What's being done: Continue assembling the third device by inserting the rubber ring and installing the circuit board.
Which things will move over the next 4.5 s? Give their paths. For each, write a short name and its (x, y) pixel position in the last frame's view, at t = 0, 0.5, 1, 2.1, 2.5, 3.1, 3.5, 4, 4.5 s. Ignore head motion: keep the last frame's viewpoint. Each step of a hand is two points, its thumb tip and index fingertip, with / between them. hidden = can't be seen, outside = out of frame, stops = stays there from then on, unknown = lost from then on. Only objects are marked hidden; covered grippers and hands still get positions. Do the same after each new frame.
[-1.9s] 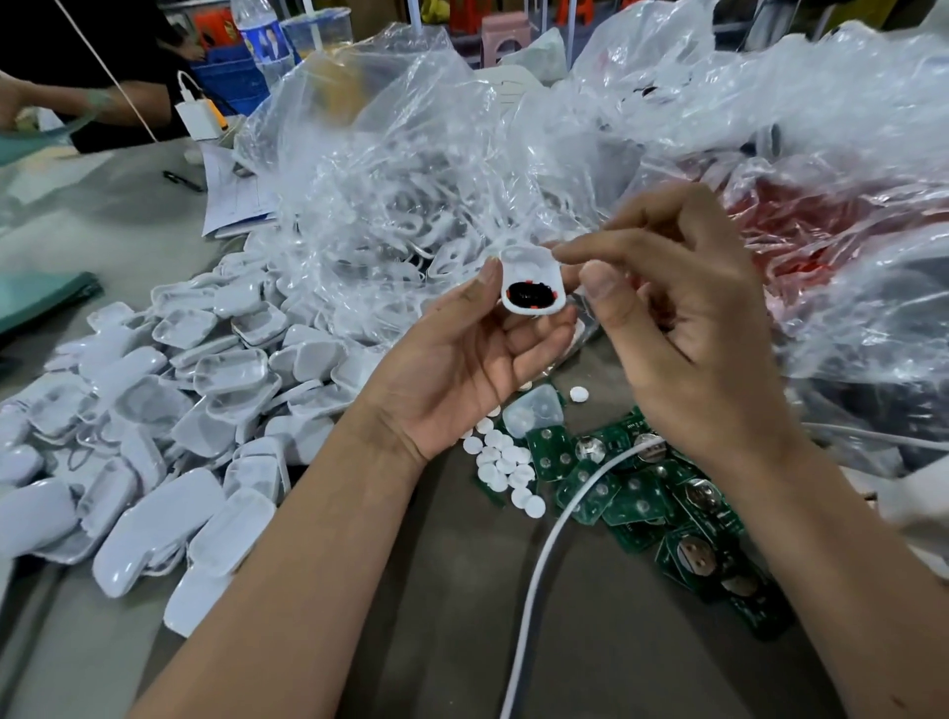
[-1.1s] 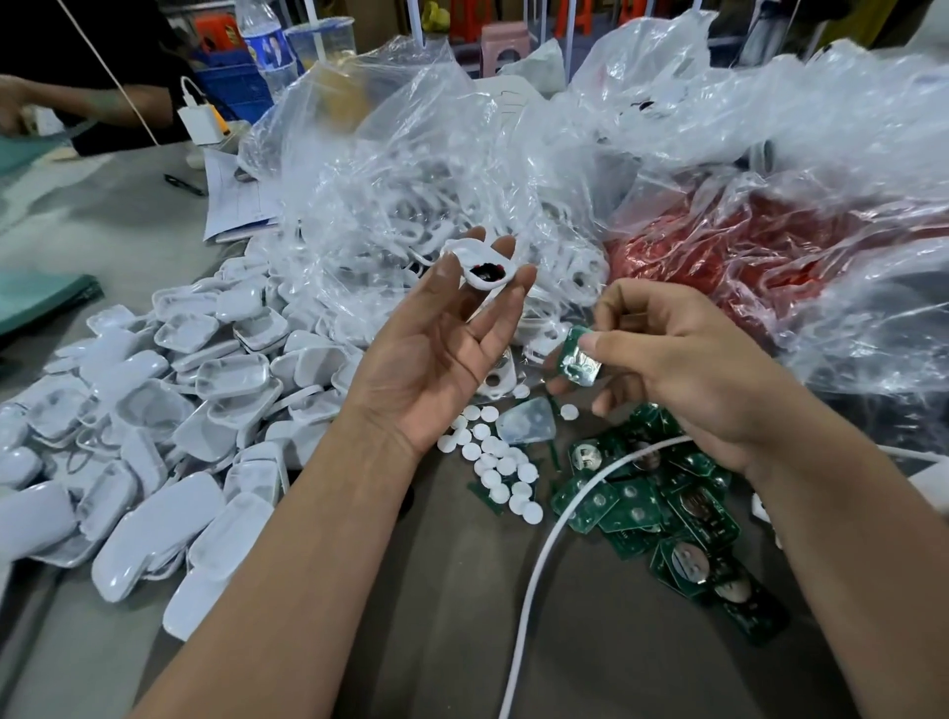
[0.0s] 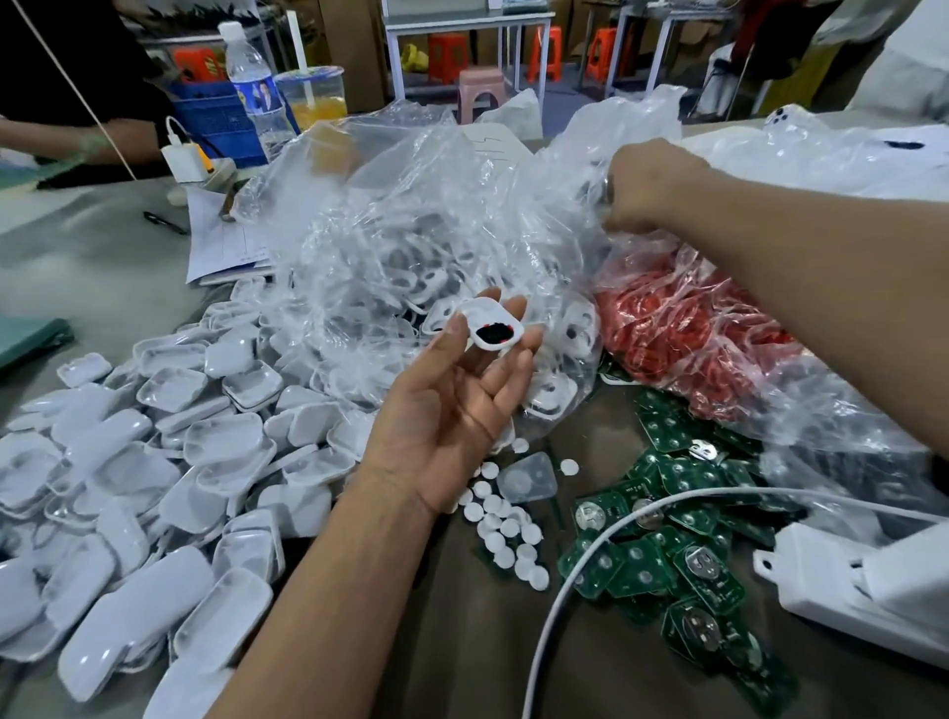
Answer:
white plastic shell with dark red button: (491, 325) (489, 327) (495, 325) (515, 336) (526, 343) (544, 374) (562, 393) (555, 371) (560, 370)
translucent rubber insert: hidden hidden hidden (587, 336) (578, 341) (577, 360) (566, 373) (557, 370) (560, 367)
left hand: (473, 318)/(506, 308) (473, 320)/(507, 304) (481, 322)/(508, 305) (509, 339)/(518, 312) (521, 351)/(529, 312) (530, 348)/(567, 357) (539, 356)/(579, 363) (537, 356)/(573, 359) (537, 355)/(585, 350)
right hand: (611, 213)/(627, 194) (603, 261)/(596, 256) (607, 249)/(604, 231) (605, 326)/(597, 324) (599, 336)/(600, 328) (607, 336)/(608, 331) (575, 340)/(589, 339) (561, 378)/(566, 361) (611, 324)/(587, 340)

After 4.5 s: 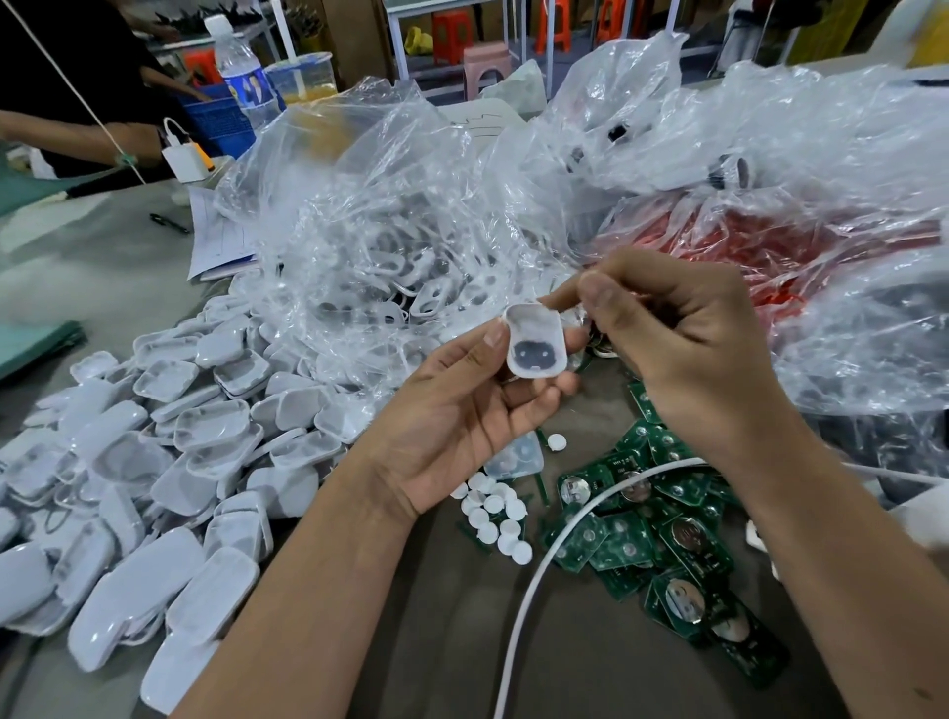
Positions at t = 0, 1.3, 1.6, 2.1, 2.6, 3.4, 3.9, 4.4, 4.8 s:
white plastic shell with dark red button: (535, 342) (508, 319) (504, 317) (491, 308) (496, 313) (498, 318) (520, 331) (523, 348) (519, 346)
green circuit board with coin battery: hidden hidden hidden (598, 322) (643, 308) (590, 305) (569, 300) (545, 325) (540, 328)
translucent rubber insert: (535, 340) (508, 317) (504, 315) (492, 308) (498, 313) (500, 316) (521, 329) hidden hidden
left hand: (510, 328)/(561, 321) (495, 318)/(538, 276) (494, 314)/(531, 271) (485, 313)/(509, 271) (500, 329)/(514, 279) (505, 348)/(493, 292) (541, 367)/(511, 319) (565, 371)/(522, 326) (560, 373)/(520, 326)
right hand: (581, 290)/(561, 309) (645, 256)/(596, 277) (588, 332)/(584, 297) (543, 343)/(590, 290) (584, 311)/(599, 297) (565, 322)/(577, 274) (575, 305)/(582, 275) (562, 315)/(572, 317) (558, 316)/(567, 316)

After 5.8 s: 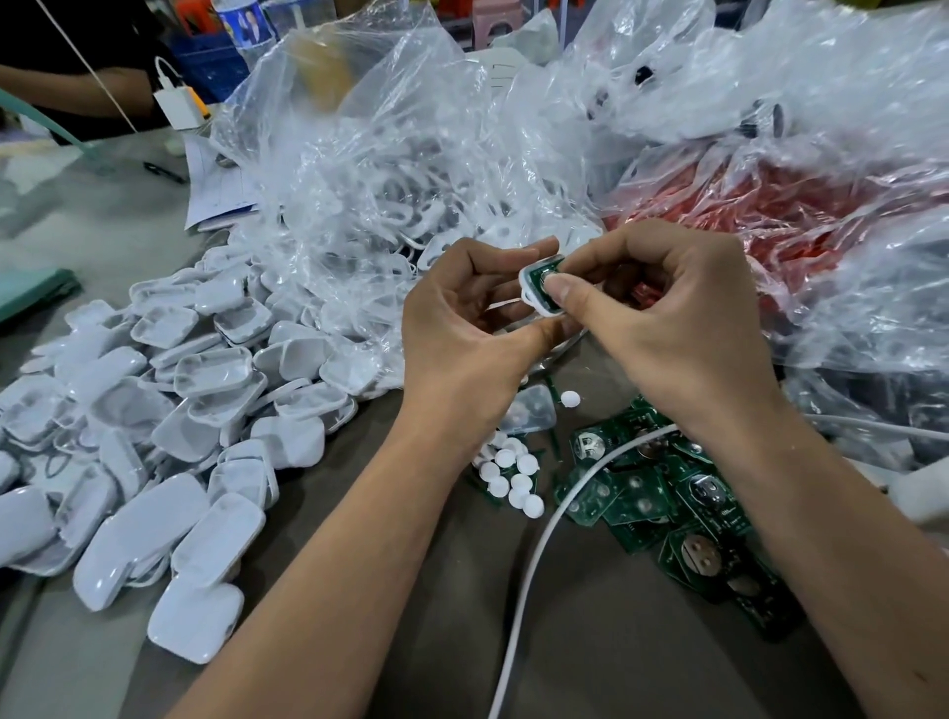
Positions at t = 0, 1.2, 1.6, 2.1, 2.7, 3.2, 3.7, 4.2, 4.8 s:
white plastic shell with dark red button: (534, 298) (548, 286) (547, 296) (546, 300) (544, 301) (549, 297) (549, 294) (549, 290) (545, 282)
left hand: (576, 323)/(538, 277) (518, 265)/(576, 270) (523, 266)/(576, 280) (519, 268)/(573, 284) (518, 273)/(571, 283) (524, 270)/(569, 276) (525, 275)/(568, 273) (523, 276)/(570, 267) (535, 277)/(573, 242)
right hand: (553, 278)/(566, 273) (579, 259)/(579, 252) (555, 294)/(567, 264) (557, 295)/(569, 269) (560, 292)/(572, 267) (563, 290)/(571, 269) (562, 288)/(570, 269) (560, 289)/(573, 259) (559, 286)/(578, 272)

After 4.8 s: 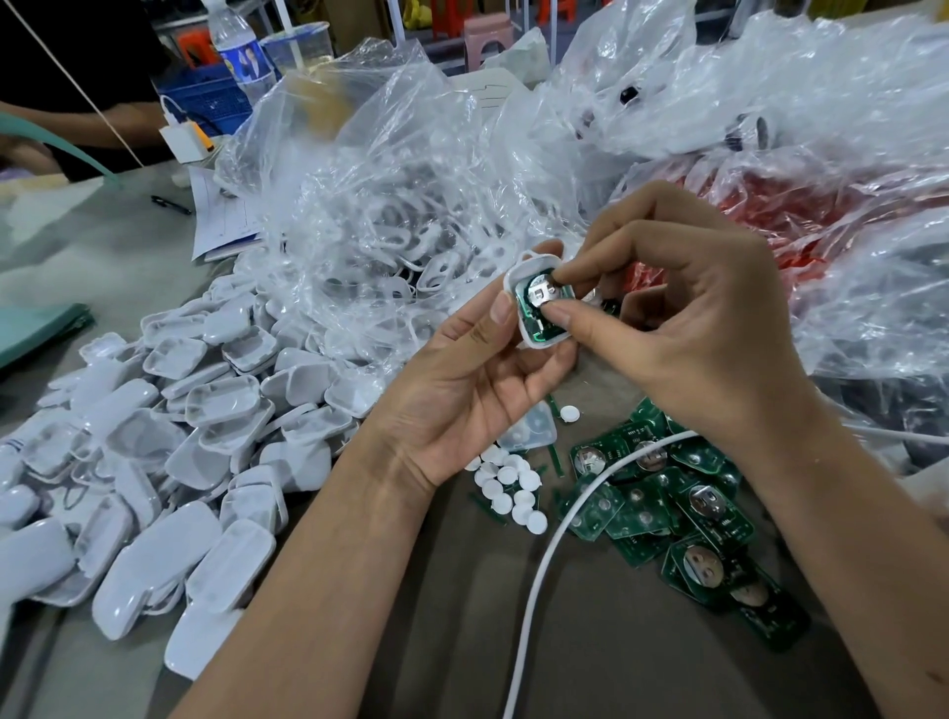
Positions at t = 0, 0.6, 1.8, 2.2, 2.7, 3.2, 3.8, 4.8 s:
white plastic shell with dark red button: (537, 304) (532, 301) (521, 284) (528, 276) (542, 285) (531, 298) (549, 275) (539, 317)
green circuit board with coin battery: (543, 304) (537, 298) (528, 282) (535, 276) (550, 287) (538, 297) (551, 280) (543, 310)
left hand: (527, 300)/(563, 264) (521, 298)/(556, 261) (519, 296)/(525, 257) (520, 296)/(520, 243) (523, 285)/(521, 282) (527, 281)/(510, 283) (510, 272)/(538, 287) (515, 275)/(570, 306)
right hand: (550, 307)/(568, 293) (554, 297)/(565, 290) (553, 282)/(560, 241) (545, 298)/(568, 222) (543, 314)/(575, 236) (537, 329)/(563, 260) (528, 297)/(585, 251) (545, 306)/(561, 285)

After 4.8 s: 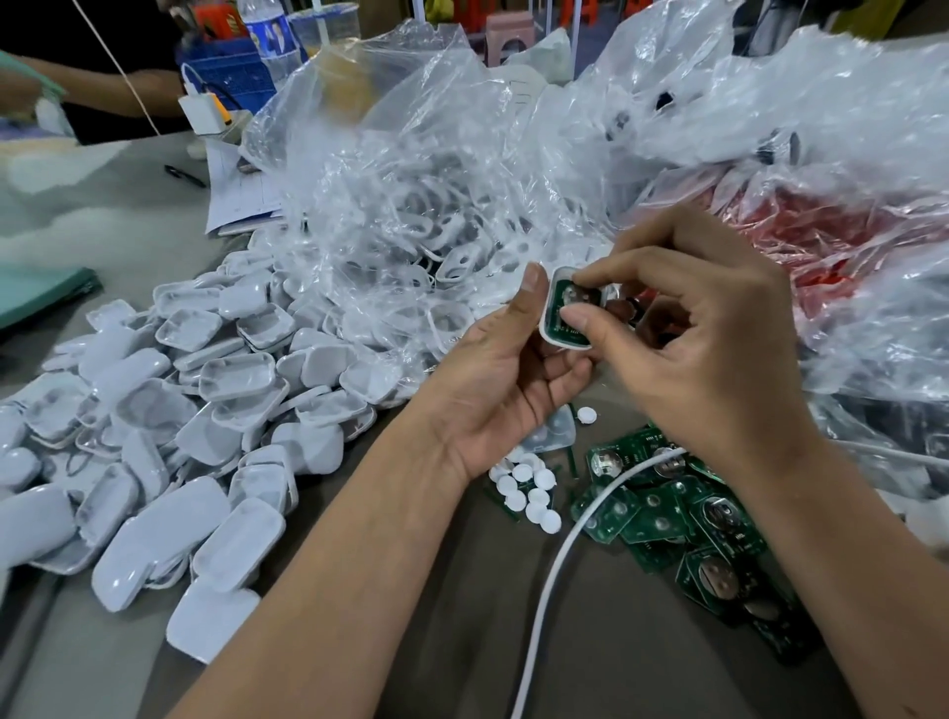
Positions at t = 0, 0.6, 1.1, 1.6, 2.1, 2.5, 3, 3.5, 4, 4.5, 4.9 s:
white plastic shell with dark red button: (568, 314) (568, 319) (565, 319) (570, 312) (567, 304) (401, 213) (312, 193) (463, 230) (498, 253) (531, 265) (539, 273)
green circuit board with coin battery: (572, 308) (569, 315) (568, 316) (573, 309) (569, 300) (399, 205) (310, 185) (467, 223) (504, 252) (537, 264) (546, 270)
white plastic back cover: hidden hidden hidden hidden hidden hidden (371, 391) (603, 273) (597, 268) (605, 240) (600, 249)
left hand: (549, 270)/(599, 306) (550, 274)/(600, 303) (548, 278)/(595, 304) (550, 277)/(596, 295) (546, 288)/(576, 290) (384, 204)/(421, 202) (297, 185)/(323, 173) (445, 234)/(471, 217) (501, 281)/(486, 231) (539, 303)/(524, 239) (560, 303)/(525, 254)
right hand: (575, 304)/(592, 284) (571, 310)/(588, 293) (567, 316)/(584, 298) (580, 304)/(597, 291) (587, 281)/(573, 279) (506, 356)/(499, 348) (378, 378)/(384, 373) (602, 264)/(587, 236) (611, 258)/(578, 231) (630, 249)/(593, 226) (631, 253)/(619, 239)

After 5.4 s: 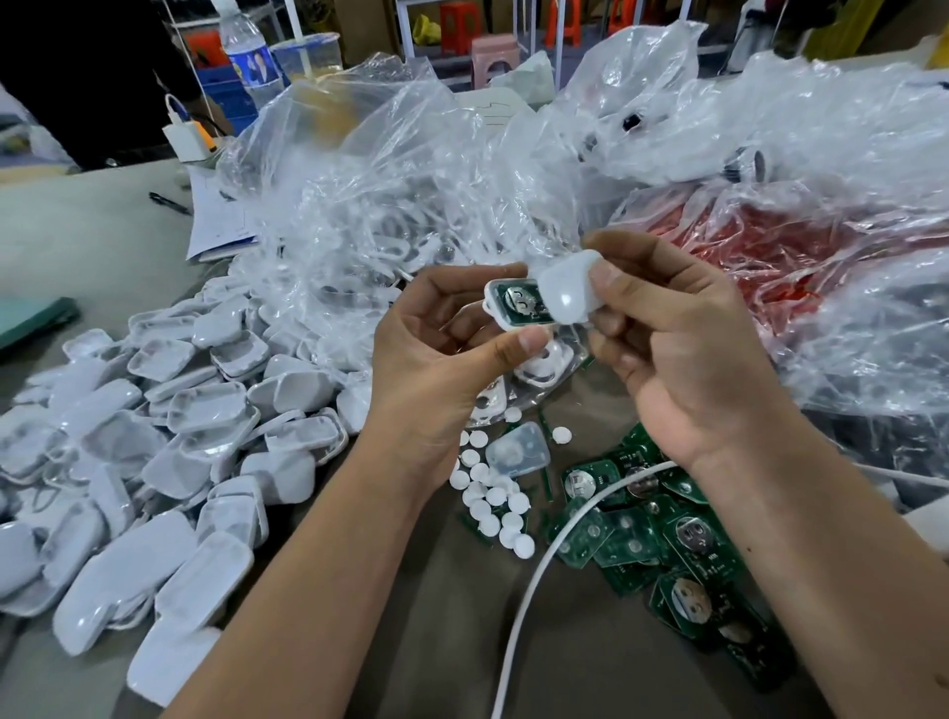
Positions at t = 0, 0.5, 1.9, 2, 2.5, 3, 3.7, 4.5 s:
white plastic shell with dark red button: (516, 305) (504, 297) (517, 329) (517, 331) (529, 334) (536, 342) (545, 335) (536, 338)
white plastic back cover: (569, 286) (568, 310) (528, 312) (526, 314) (538, 317) (543, 317) (544, 320) (536, 324)
left hand: (546, 342)/(505, 290) (524, 327)/(496, 278) (546, 355)/(507, 309) (546, 352)/(507, 309) (558, 357)/(524, 309) (520, 325)/(517, 320) (527, 327)/(532, 317) (523, 321)/(521, 319)
right hand: (590, 274)/(585, 250) (589, 296)/(521, 271) (537, 300)/(549, 271) (534, 304)/(545, 279) (539, 317)/(555, 294) (531, 323)/(551, 286) (555, 290)/(561, 290) (546, 301)/(550, 296)

